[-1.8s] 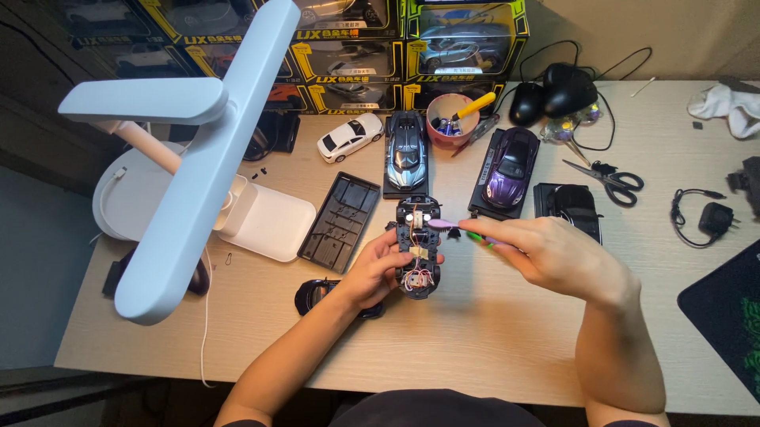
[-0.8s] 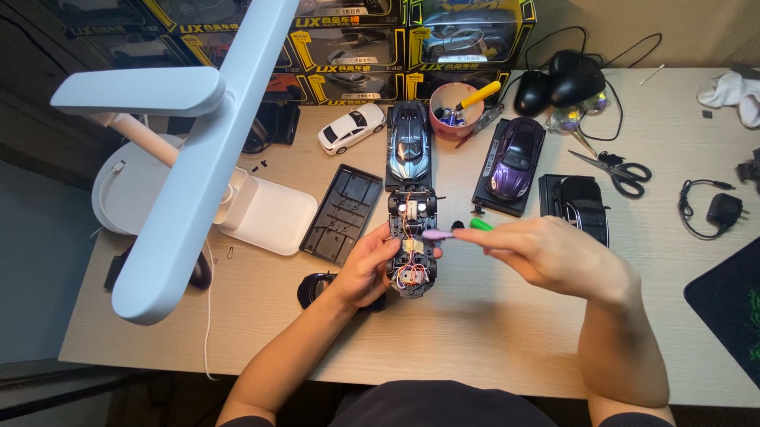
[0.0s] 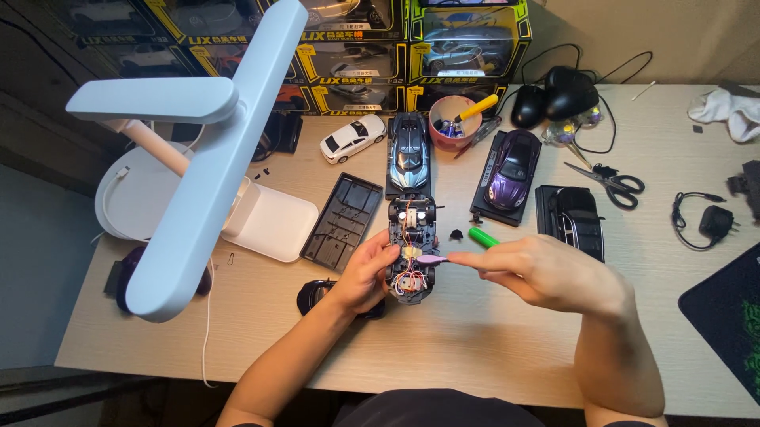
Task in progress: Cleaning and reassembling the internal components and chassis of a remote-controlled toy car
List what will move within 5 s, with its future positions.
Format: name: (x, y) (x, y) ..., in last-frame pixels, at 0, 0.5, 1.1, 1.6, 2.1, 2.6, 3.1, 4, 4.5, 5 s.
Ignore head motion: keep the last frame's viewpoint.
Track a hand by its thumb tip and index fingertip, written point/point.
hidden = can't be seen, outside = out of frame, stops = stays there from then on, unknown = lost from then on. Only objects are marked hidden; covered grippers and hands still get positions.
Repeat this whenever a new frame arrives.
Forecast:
purple toothbrush: (468, 260) (469, 243) (468, 248) (464, 232) (447, 250) (451, 247) (452, 247) (454, 248) (479, 216) (477, 225)
left hand: (401, 250)/(420, 232) (401, 249)/(420, 233) (400, 252)/(420, 235) (401, 253)/(426, 232) (405, 279)/(426, 243) (402, 283)/(424, 244) (403, 295)/(426, 242) (385, 272)/(421, 243) (395, 246)/(422, 237) (396, 246)/(422, 238)
right hand: (482, 279)/(445, 257) (487, 261)/(453, 244) (485, 269)/(449, 247) (488, 259)/(476, 232) (478, 262)/(454, 250) (481, 260)/(456, 246) (486, 259)/(459, 247) (484, 264)/(458, 246) (506, 239)/(489, 216) (507, 248)/(485, 228)

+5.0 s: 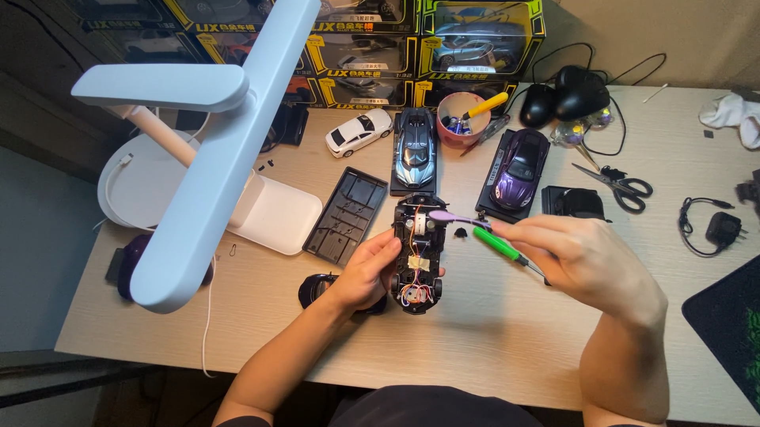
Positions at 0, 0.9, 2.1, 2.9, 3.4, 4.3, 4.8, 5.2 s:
black toy car chassis with wiring: (418, 254) (423, 265) (427, 269) (429, 269) (426, 266) (420, 260) stops
purple toothbrush: (484, 225) (492, 216) (478, 221) (478, 222) (495, 208) (500, 213) (494, 212) (493, 209)
left hand: (402, 244)/(427, 236) (408, 254)/(432, 251) (414, 257)/(435, 260) (413, 255)/(435, 256) (412, 253)/(436, 252) (404, 248)/(425, 244) stops
right hand: (515, 250)/(493, 229) (520, 239)/(502, 217) (508, 244)/(485, 221) (513, 245)/(485, 225) (521, 237)/(506, 209) (527, 245)/(511, 217) (520, 246)/(503, 217) (518, 242)/(501, 212)

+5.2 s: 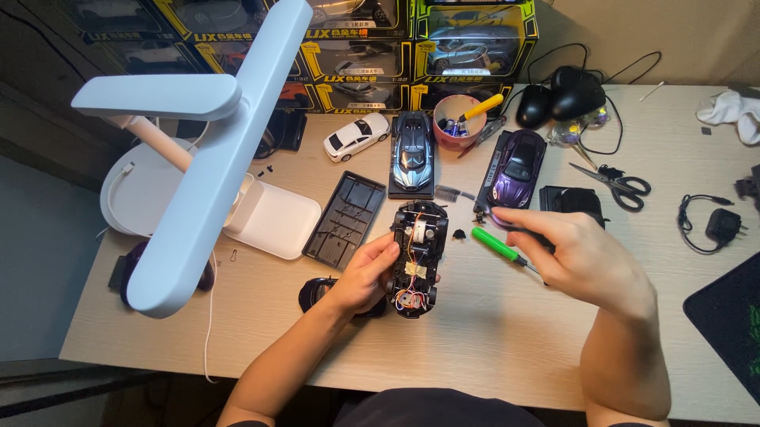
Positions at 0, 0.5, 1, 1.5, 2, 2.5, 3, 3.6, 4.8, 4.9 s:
purple toothbrush: (488, 210) (480, 224) (489, 217) (477, 220) (485, 221) (485, 216) (487, 215) (492, 211) (485, 209) (481, 206)
left hand: (400, 249)/(424, 241) (390, 241)/(414, 231) (394, 245)/(415, 234) (406, 255)/(424, 256) (397, 248)/(417, 243) (395, 245)/(413, 247) (393, 245)/(401, 256) (407, 258)/(424, 260) (396, 245)/(413, 245) (398, 246)/(403, 257)
right hand: (513, 242)/(496, 213) (512, 254)/(490, 227) (516, 251)/(500, 223) (503, 250)/(485, 224) (514, 252)/(494, 226) (513, 248)/(494, 221) (515, 248)/(498, 219) (517, 245)/(500, 217) (511, 237)/(492, 215) (507, 239)/(489, 211)

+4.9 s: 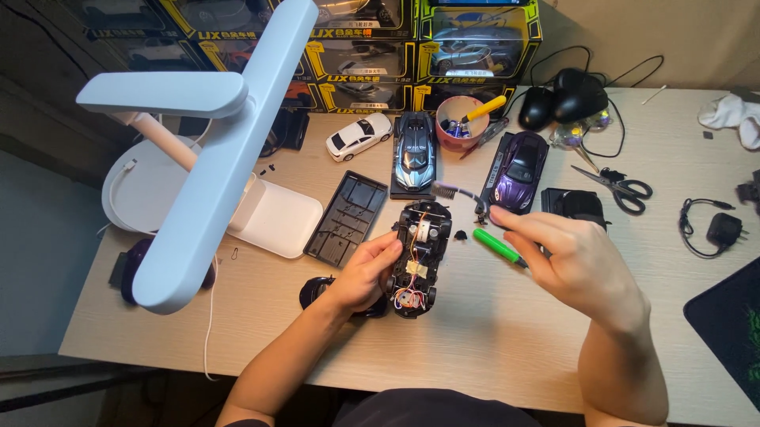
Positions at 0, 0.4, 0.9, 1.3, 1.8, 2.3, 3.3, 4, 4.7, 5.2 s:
black toy car chassis with wiring: (418, 259) (422, 265) (419, 261) (400, 236) (400, 240) (403, 247) (373, 251) (376, 261) stops
purple toothbrush: (486, 208) (490, 208) (501, 206) (479, 238) (470, 252) (486, 222) (452, 210) (428, 239) stops
left hand: (401, 246)/(406, 257) (406, 252)/(409, 264) (402, 248)/(413, 256) (384, 228)/(401, 216) (385, 231)/(402, 228) (391, 230)/(410, 222) (360, 257)/(416, 225) (352, 263)/(424, 244) (343, 238)/(424, 238) (337, 232)/(419, 228)
right hand: (511, 240)/(494, 212) (514, 241)/(499, 213) (523, 234)/(506, 210) (507, 263)/(490, 238) (499, 268)/(473, 250) (517, 250)/(495, 223) (479, 225)/(457, 211) (453, 245)/(434, 243) (450, 253)/(436, 255) (449, 252)/(434, 253)

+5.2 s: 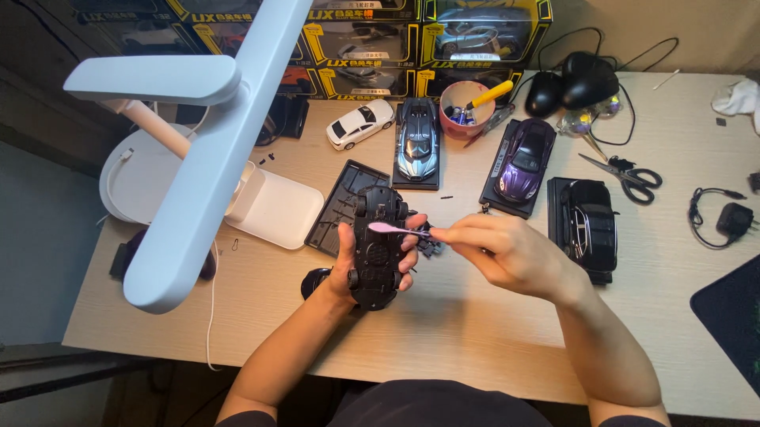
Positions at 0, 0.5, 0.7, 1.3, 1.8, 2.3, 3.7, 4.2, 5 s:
black toy car chassis with wiring: (376, 248) (375, 246) (373, 245) (378, 236) (366, 227) (355, 226) (342, 236) (367, 228) (442, 261)
purple toothbrush: (425, 234) (438, 278) (501, 182) (455, 179) (447, 204) stops
dark blue toy car body shell: (342, 287) (342, 287) (342, 287) (342, 287) (342, 287) (347, 289) (303, 277) stops
tiny dark metal pin: hidden hidden hidden (411, 266) hidden hidden hidden (466, 192) (451, 223)
left hand: (337, 223)/(421, 219) (335, 226)/(419, 218) (351, 238)/(414, 215) (399, 235)/(395, 214) (377, 217)/(380, 204) (370, 217)/(367, 198) (360, 232)/(351, 210) (337, 200)/(375, 192) (428, 249)/(443, 234)
right hand: (451, 244)/(435, 245) (467, 277)/(453, 283) (520, 215)/(508, 195) (461, 206)/(463, 188) (389, 288)/(391, 265) (375, 327)/(368, 276) (359, 296)/(367, 289) (473, 204)/(468, 199) (459, 223)/(458, 224)

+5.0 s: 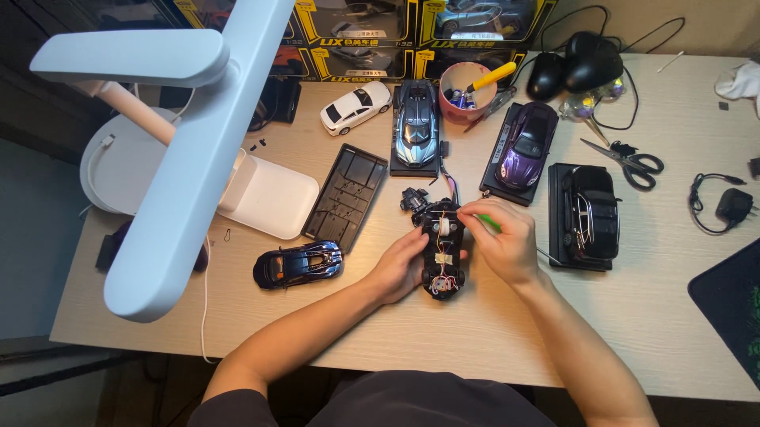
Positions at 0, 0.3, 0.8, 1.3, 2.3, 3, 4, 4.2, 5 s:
black toy car chassis with wiring: (443, 250) (444, 252) (446, 255) (446, 259) (409, 267) (394, 236) (401, 237) stops
black toy car interior insert: (417, 204) (417, 204) (417, 204) (417, 204) (415, 205) (428, 256) (399, 230) (390, 234) (395, 226)
left hand: (429, 239)/(443, 223) (432, 239)/(450, 225) (436, 242)/(451, 232) (441, 244)/(455, 235) (399, 244)/(416, 245) (363, 220)/(390, 212) (373, 225)/(396, 208) (375, 226)/(397, 206) (385, 232)/(400, 209)
right hand: (461, 213)/(460, 213) (461, 213)/(461, 216) (455, 217)/(454, 218) (453, 220)/(452, 219) (431, 204)/(427, 187) (419, 217)/(424, 198) (409, 234)/(403, 195) (402, 236)/(394, 200) (408, 234)/(399, 191)

